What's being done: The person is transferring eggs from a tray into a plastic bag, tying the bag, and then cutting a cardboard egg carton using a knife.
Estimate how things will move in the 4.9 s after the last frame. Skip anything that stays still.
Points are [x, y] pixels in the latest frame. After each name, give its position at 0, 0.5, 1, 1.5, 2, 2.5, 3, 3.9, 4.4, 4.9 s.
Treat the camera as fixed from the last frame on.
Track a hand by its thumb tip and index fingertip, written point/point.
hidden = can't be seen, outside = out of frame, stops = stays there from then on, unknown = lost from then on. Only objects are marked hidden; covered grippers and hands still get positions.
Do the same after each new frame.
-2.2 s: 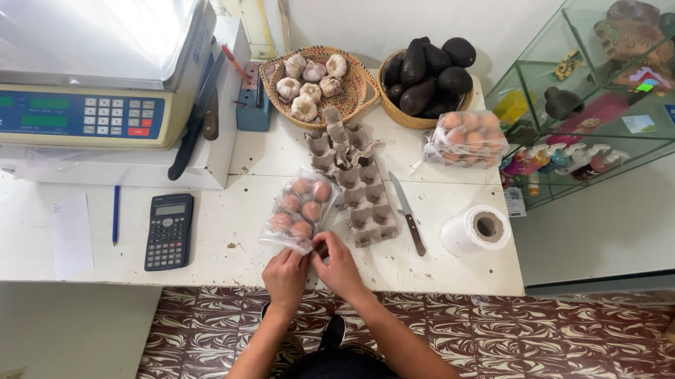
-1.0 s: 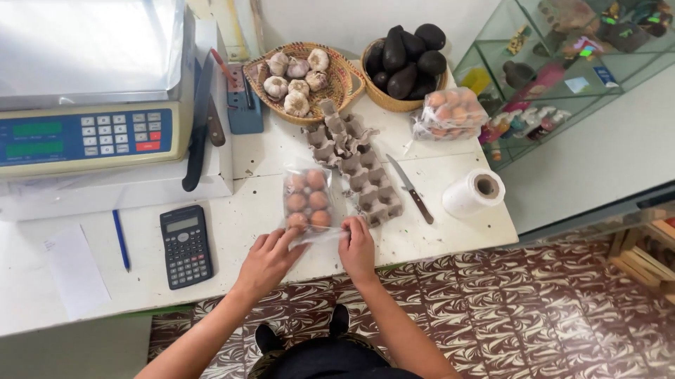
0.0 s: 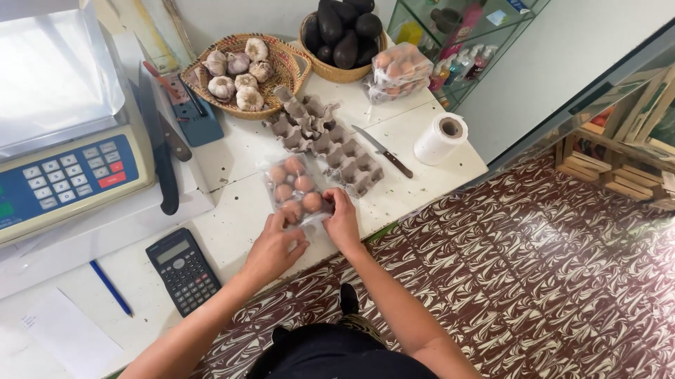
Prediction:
clear plastic bag of six eggs: [294, 189] [295, 183] [298, 183] [299, 194] [299, 193] [307, 209] [300, 211] [301, 228] [292, 229] [285, 235]
left hand: [306, 243]/[300, 244] [309, 226]/[302, 225] [300, 216]/[302, 225] [302, 247]/[298, 256] [288, 251]/[298, 243] [294, 241]/[291, 254] [258, 229]/[265, 240] [263, 246]/[261, 251] [250, 244]/[246, 255] [243, 240]/[240, 242]
right hand: [326, 212]/[326, 198] [318, 191]/[313, 189] [328, 199]/[328, 194] [351, 218]/[345, 216] [342, 224]/[335, 225] [328, 252]/[338, 250] [282, 258]/[281, 253] [249, 241]/[251, 243] [259, 238]/[242, 241] [246, 238]/[243, 235]

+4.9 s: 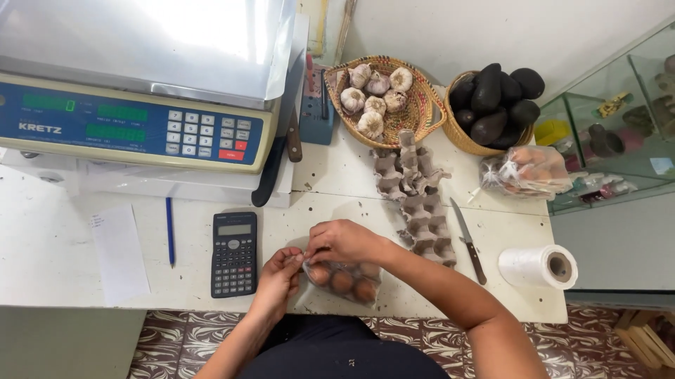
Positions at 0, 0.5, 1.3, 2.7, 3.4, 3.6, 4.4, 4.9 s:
clear plastic bag of six eggs: [343, 278] [349, 279] [347, 265] stops
left hand: [302, 256]/[299, 256] [319, 243]/[312, 243] [338, 222]/[335, 218] [331, 226]/[336, 219] [331, 221]/[332, 220] [329, 219]/[329, 212] [329, 223]/[327, 218] [329, 222]/[333, 225]
right hand: [310, 263]/[308, 258] [335, 235]/[337, 235] [343, 221]/[348, 207] [334, 217]/[333, 216] [336, 227]/[337, 220] stops

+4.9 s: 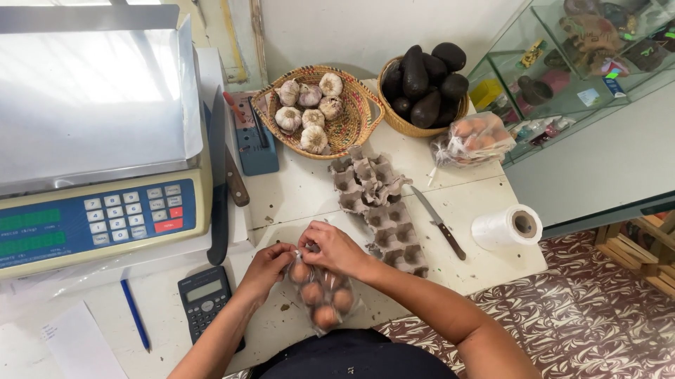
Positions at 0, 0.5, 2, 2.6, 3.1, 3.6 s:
right hand: [302, 253]/[305, 248] [301, 251]/[302, 250] [305, 246]/[304, 247] [300, 252]/[300, 247] [312, 247]/[313, 244] [320, 252]/[319, 251]

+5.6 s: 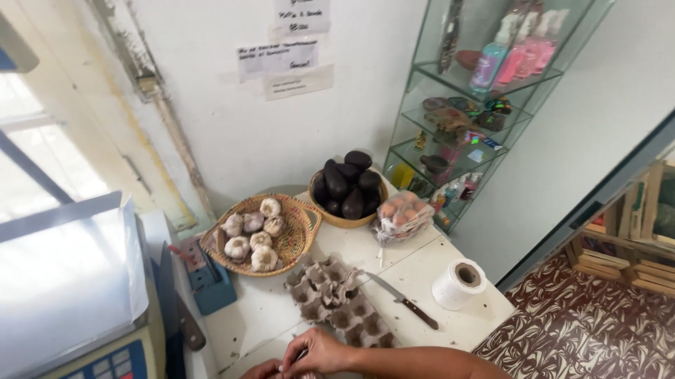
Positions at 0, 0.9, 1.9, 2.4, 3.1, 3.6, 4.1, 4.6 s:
left hand: [284, 370]/[288, 367] [269, 377]/[273, 370] [280, 366]/[280, 357] [276, 372]/[279, 362] [276, 369]/[281, 358] [279, 368]/[284, 366] stops
right hand: [285, 371]/[284, 365] [285, 373]/[283, 359] [286, 362]/[284, 358] [282, 362]/[282, 361] [285, 359]/[283, 357] [291, 371]/[289, 351] [284, 370]/[285, 366] [284, 366]/[289, 361]

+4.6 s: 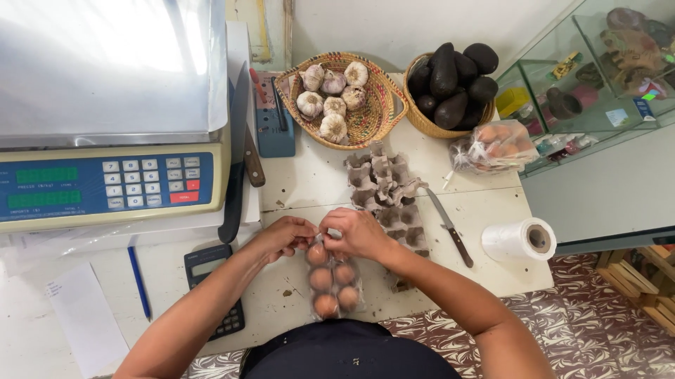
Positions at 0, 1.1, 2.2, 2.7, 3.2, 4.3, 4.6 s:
clear plastic bag of six eggs: [333, 278] [334, 276] [328, 277] [330, 278] [398, 251] [497, 192] [496, 193]
right hand: [324, 236]/[330, 234] [323, 238]/[328, 233] [330, 239]/[331, 236] [341, 243]/[337, 242] [475, 227]/[455, 219] [546, 196]/[538, 192] [604, 224]/[605, 215]

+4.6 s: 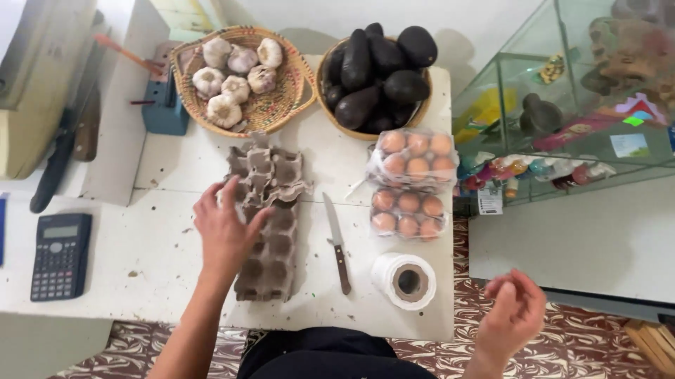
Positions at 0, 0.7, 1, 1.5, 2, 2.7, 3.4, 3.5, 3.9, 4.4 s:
small wooden-handled knife: [337, 244] [333, 243] [336, 247] [320, 264] [316, 236] [304, 225] [298, 225] [302, 218] [294, 216] [301, 223]
gray cardboard egg carton: [267, 230] [267, 230] [267, 230] [252, 229] [231, 248] [233, 246] [233, 242] [234, 243] stops
torn cardboard carton scraps: [271, 181] [213, 180] [156, 200] [162, 210] stops
left hand: [272, 209]/[239, 178] [218, 194]/[214, 196] [164, 223]/[150, 224] [249, 237]/[235, 203] [289, 242]/[284, 202] [288, 210]/[289, 207] [285, 207]/[290, 205] [284, 206]/[290, 205] [280, 204]/[285, 203] [288, 207]/[290, 206]
right hand: [505, 284]/[508, 273] [315, 279]/[320, 257] [331, 279]/[337, 254] [311, 288]/[318, 264] [314, 265]/[315, 239] [296, 259]/[298, 235] [293, 261]/[294, 239] [298, 247]/[297, 227] [291, 254]/[289, 229] [298, 258]/[297, 237]

